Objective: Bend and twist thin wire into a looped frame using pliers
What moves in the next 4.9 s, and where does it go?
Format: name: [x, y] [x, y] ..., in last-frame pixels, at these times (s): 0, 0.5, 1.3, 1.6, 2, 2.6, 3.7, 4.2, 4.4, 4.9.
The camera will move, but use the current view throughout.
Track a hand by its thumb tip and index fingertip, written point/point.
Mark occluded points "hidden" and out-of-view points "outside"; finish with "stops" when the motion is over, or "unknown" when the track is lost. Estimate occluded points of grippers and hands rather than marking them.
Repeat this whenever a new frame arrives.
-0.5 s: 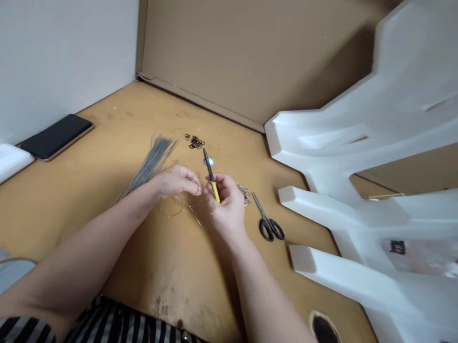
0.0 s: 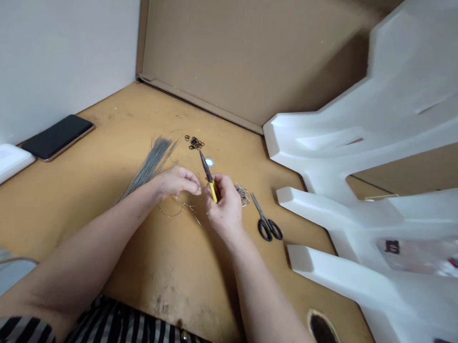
yellow-handled needle-nose pliers: [210, 181] [213, 179] [219, 178] [220, 178] [220, 177] [218, 177] [218, 177] [219, 177] [226, 176] [218, 199]
thin looped wire frame: [184, 203] [186, 201] [188, 200] [191, 199] [193, 202] [193, 203] [193, 203] [193, 201] [192, 198] [190, 195]
left hand: [200, 191]/[197, 189] [200, 180]/[197, 185] [199, 178]/[198, 176] [200, 176]/[196, 171] [208, 184]/[205, 184] [200, 189]/[202, 187] [202, 183]/[204, 183] [202, 183]/[203, 183] [198, 180]/[200, 178] [198, 174]/[199, 172]
right hand: [206, 188]/[205, 183] [205, 188]/[208, 181] [208, 186]/[210, 180] [208, 185]/[210, 180] [209, 185]/[211, 179] [207, 186]/[210, 179] [207, 186]/[211, 178] [209, 184]/[211, 178] [220, 179]/[216, 179] [224, 196]/[209, 205]

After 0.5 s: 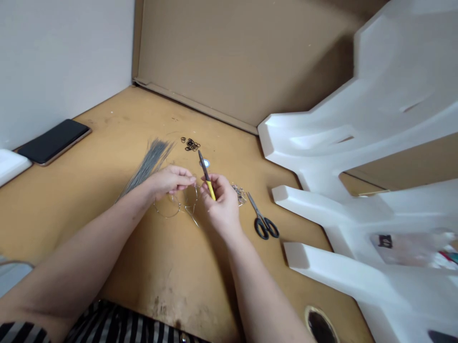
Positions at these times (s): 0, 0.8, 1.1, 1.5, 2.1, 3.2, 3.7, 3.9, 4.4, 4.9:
yellow-handled needle-nose pliers: [208, 179] [213, 177] [214, 177] [215, 177] [213, 177] [212, 177] [214, 177] [221, 175] [213, 198] [211, 198]
left hand: [196, 180]/[192, 185] [194, 178]/[193, 177] [195, 177]/[191, 171] [203, 184]/[200, 184] [196, 189]/[198, 187] [198, 183]/[200, 183] [198, 183]/[198, 183] [193, 180]/[195, 178] [194, 174]/[194, 172] [196, 176]/[195, 173]
right hand: [200, 187]/[203, 181] [203, 186]/[205, 180] [203, 185]/[205, 180] [204, 185]/[206, 179] [202, 186]/[205, 179] [202, 186]/[206, 177] [204, 183]/[206, 178] [214, 178]/[211, 179] [219, 195]/[205, 205] [218, 194]/[205, 205]

